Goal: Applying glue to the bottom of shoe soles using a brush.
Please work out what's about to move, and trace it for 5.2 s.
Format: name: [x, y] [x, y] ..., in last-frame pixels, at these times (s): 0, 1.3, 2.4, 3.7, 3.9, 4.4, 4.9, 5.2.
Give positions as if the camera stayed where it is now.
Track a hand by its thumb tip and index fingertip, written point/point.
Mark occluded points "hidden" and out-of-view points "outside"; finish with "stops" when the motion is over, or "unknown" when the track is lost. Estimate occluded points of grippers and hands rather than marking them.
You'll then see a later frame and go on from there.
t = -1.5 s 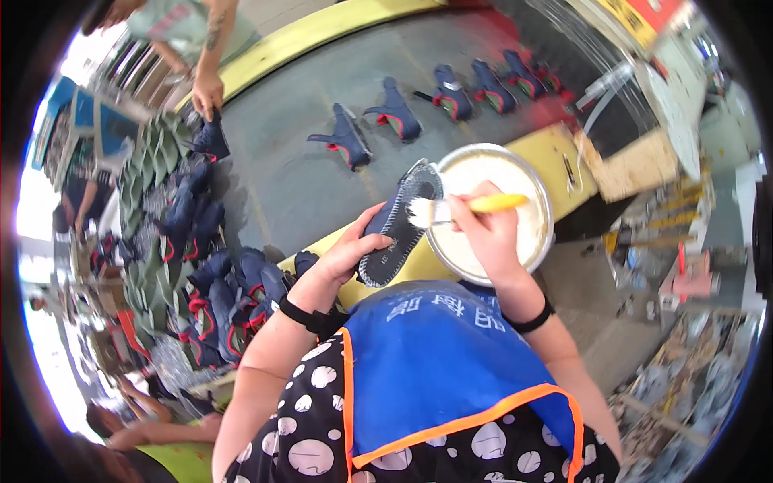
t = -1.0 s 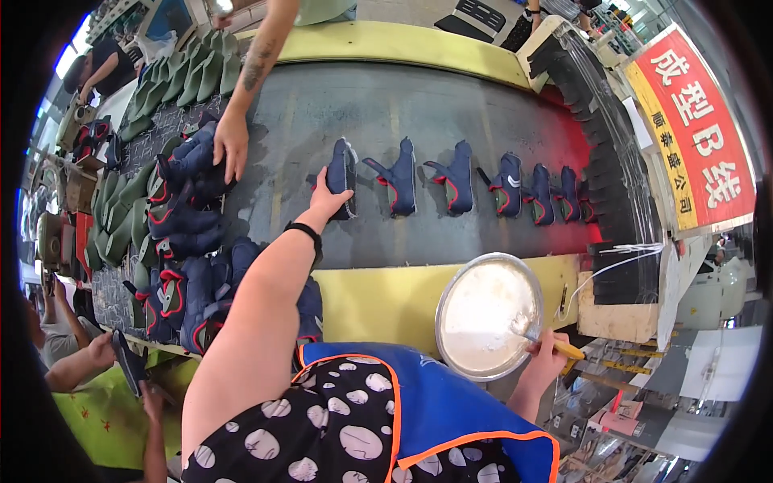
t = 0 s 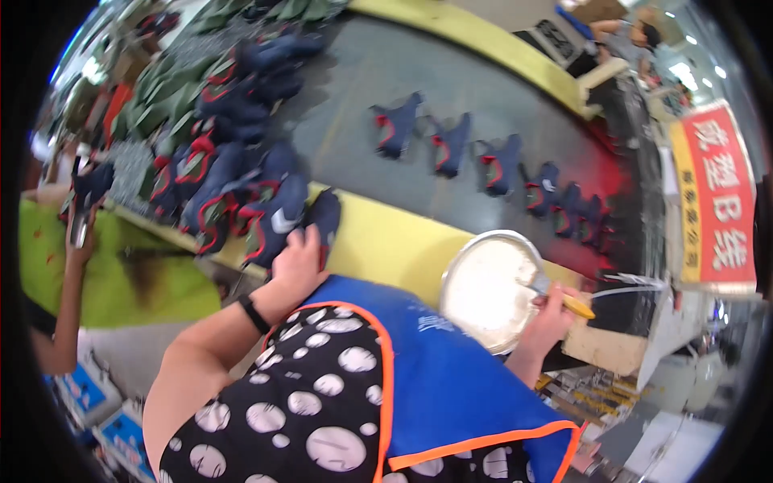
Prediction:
yellow-handled glue brush: [560, 298] [535, 324] [512, 311] [524, 319] [531, 317] [501, 322] [546, 311] [521, 305]
navy shoe with white stripes: [320, 227] [380, 246] [438, 276] [459, 304] [463, 300] [476, 286] [470, 295] [454, 299]
left hand: [325, 273]/[314, 228] [357, 273]/[364, 222] [402, 270]/[415, 240] [432, 293]/[445, 273] [431, 293]/[452, 265] [445, 292]/[468, 248] [445, 290]/[465, 267] [439, 282]/[447, 277]
right hand: [558, 282]/[554, 291] [540, 317]/[536, 322] [507, 305]/[508, 307] [519, 310]/[523, 313] [527, 306]/[525, 316] [506, 304]/[501, 318] [542, 295]/[543, 305] [511, 302]/[522, 297]

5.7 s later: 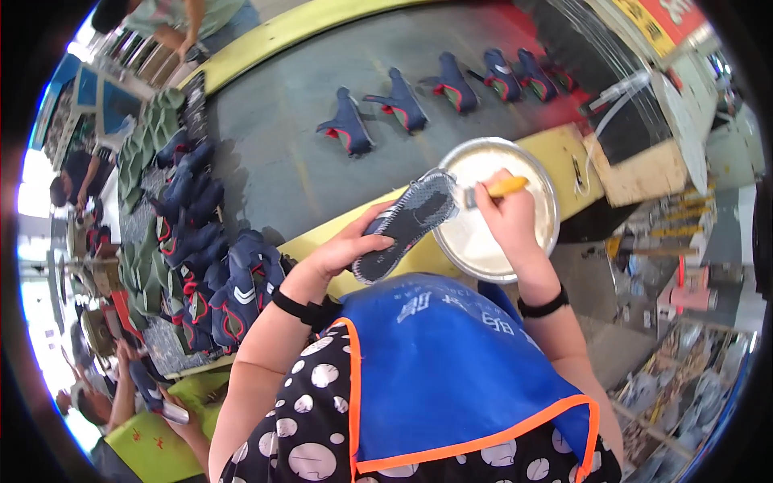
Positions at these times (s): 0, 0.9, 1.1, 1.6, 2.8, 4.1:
yellow-handled glue brush: [490, 191] [546, 163] [528, 147] [502, 141] [481, 134] [528, 215]
navy shoe with white stripes: [405, 226] [329, 131] stops
navy shoe with white stripes: [243, 287] [243, 287] [243, 287] [243, 287] [246, 292] [436, 254]
left hand: [388, 240]/[396, 206] [349, 192]/[330, 181] [364, 245]/[357, 231] [224, 282]/[181, 247] [273, 302]/[225, 276] [419, 259]/[423, 241]
right hand: [481, 186]/[491, 191] [540, 157]/[541, 168] [520, 139]/[521, 150] [500, 128]/[502, 139] [483, 123]/[479, 120] [512, 214]/[520, 212]

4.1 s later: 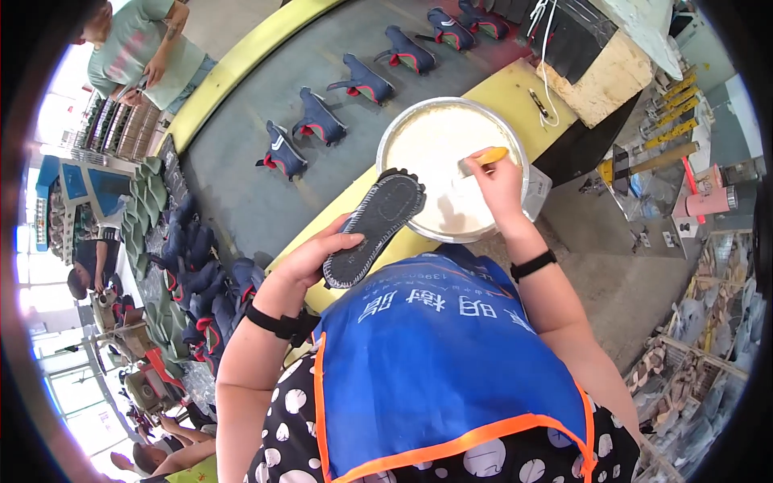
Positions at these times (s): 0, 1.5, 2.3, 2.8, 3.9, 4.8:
yellow-handled glue brush: [481, 161] [469, 155] [484, 136] [495, 139] [481, 130] [446, 88]
navy shoe with white stripes: [374, 228] [379, 217] [389, 201] [388, 197] [324, 205] [278, 158]
left hand: [359, 238]/[370, 220] [360, 237]/[365, 197] [376, 230]/[374, 175] [371, 221]/[377, 181] [312, 214]/[329, 205] [230, 220]/[229, 216]
right hand: [462, 165]/[472, 161] [448, 154]/[462, 162] [468, 129]/[480, 139] [469, 132]/[480, 144] [464, 127]/[468, 128] [438, 80]/[446, 90]

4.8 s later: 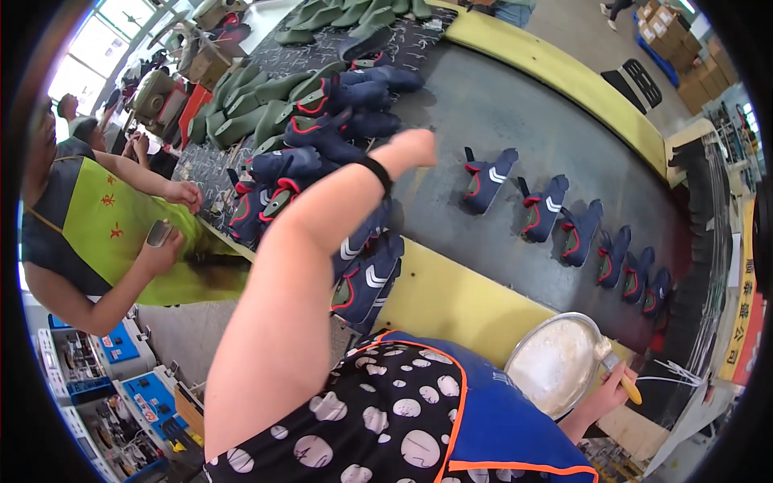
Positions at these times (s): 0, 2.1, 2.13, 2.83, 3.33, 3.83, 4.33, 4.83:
yellow-handled glue brush: [618, 371] [570, 383] [568, 380] [573, 411] [562, 410] [571, 404] [559, 399] [585, 386]
navy shoe with red lining: hidden [469, 289] [472, 291] [509, 363] [506, 368] [504, 359] [517, 346] [511, 350]
left hand: [427, 161]/[427, 152] [471, 296]/[468, 307] [473, 303]/[472, 308] [517, 375]/[519, 360] [516, 379]/[514, 366] [509, 373]/[517, 353] [512, 369]/[529, 332] [501, 369]/[531, 331]
right hand: [623, 364]/[616, 369] [567, 382]/[568, 382] [565, 379]/[566, 380] [572, 405]/[577, 404] [557, 406]/[561, 405] [570, 396]/[571, 399] [563, 387]/[557, 397] [585, 377]/[581, 385]

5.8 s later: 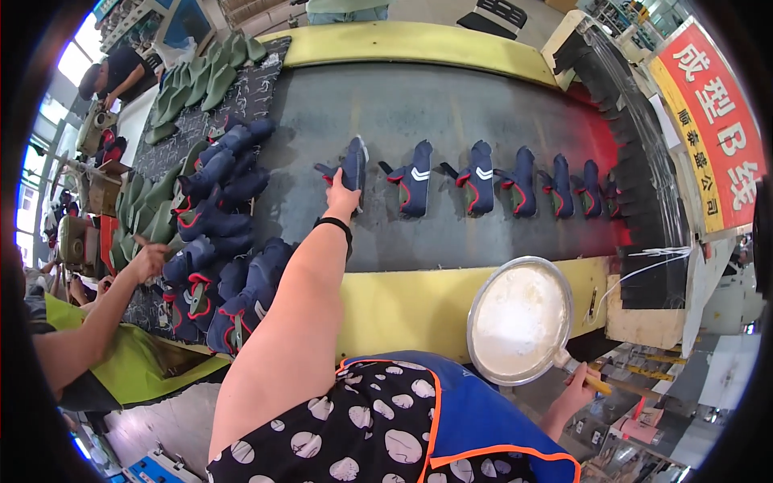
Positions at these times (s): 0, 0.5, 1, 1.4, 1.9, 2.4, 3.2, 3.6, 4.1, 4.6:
yellow-handled glue brush: [581, 373] [567, 305] [553, 312] [561, 341] [528, 326] [557, 341] [562, 370] [559, 360] [535, 369] [568, 343]
navy shoe with red lining: [351, 171] [375, 174] stops
navy shoe with white stripes: [256, 293] [256, 293] [252, 288] [247, 280] [397, 351] [443, 354] [493, 373] [489, 367] [490, 348] [499, 361]
left hand: [363, 191]/[334, 165] [378, 297]/[373, 274] [266, 300]/[236, 271] [259, 296]/[234, 264] [369, 361]/[374, 340] [431, 365]/[437, 324] [481, 371]/[487, 345] [468, 375]/[482, 336] [473, 360]/[481, 313] [467, 370]/[496, 329]
right hand: [584, 362]/[581, 371] [560, 295]/[557, 303] [550, 302]/[550, 306] [556, 333]/[555, 334] [523, 325]/[530, 326] [549, 335]/[551, 335] [556, 364]/[562, 362] [558, 354]/[557, 358] [532, 357]/[531, 366] [564, 334]/[565, 339]

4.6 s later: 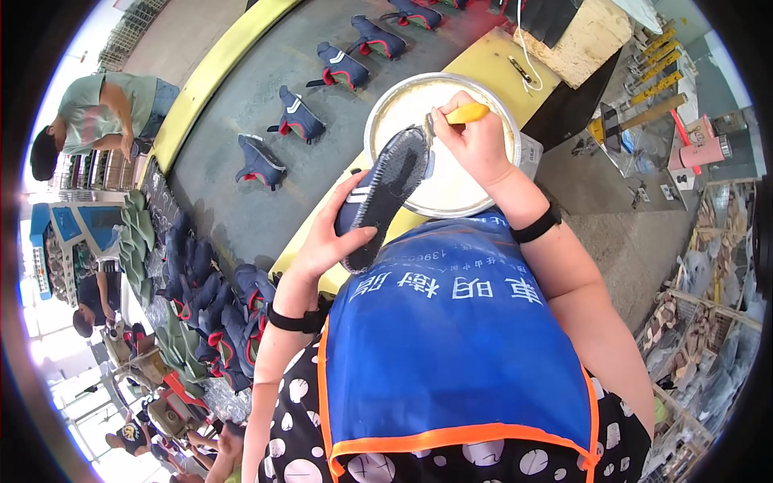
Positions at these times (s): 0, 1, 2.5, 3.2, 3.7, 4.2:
yellow-handled glue brush: [454, 117] [448, 102] [436, 91] [483, 127] [430, 160] [434, 140]
navy shoe with white stripes: [384, 198] [307, 207] [245, 184] stops
navy shoe with white stripes: [255, 287] [255, 287] [276, 304] [357, 207] [381, 212] [355, 225]
left hand: [370, 231]/[365, 176] [303, 221]/[317, 202] [302, 309]/[262, 305] [338, 223]/[357, 200] [363, 216]/[381, 205] [341, 238]/[361, 209]
right hand: [435, 115]/[445, 117] [428, 106]/[429, 100] [422, 91]/[423, 89] [471, 130]/[478, 127] [420, 169]/[420, 158] [416, 141]/[424, 140]

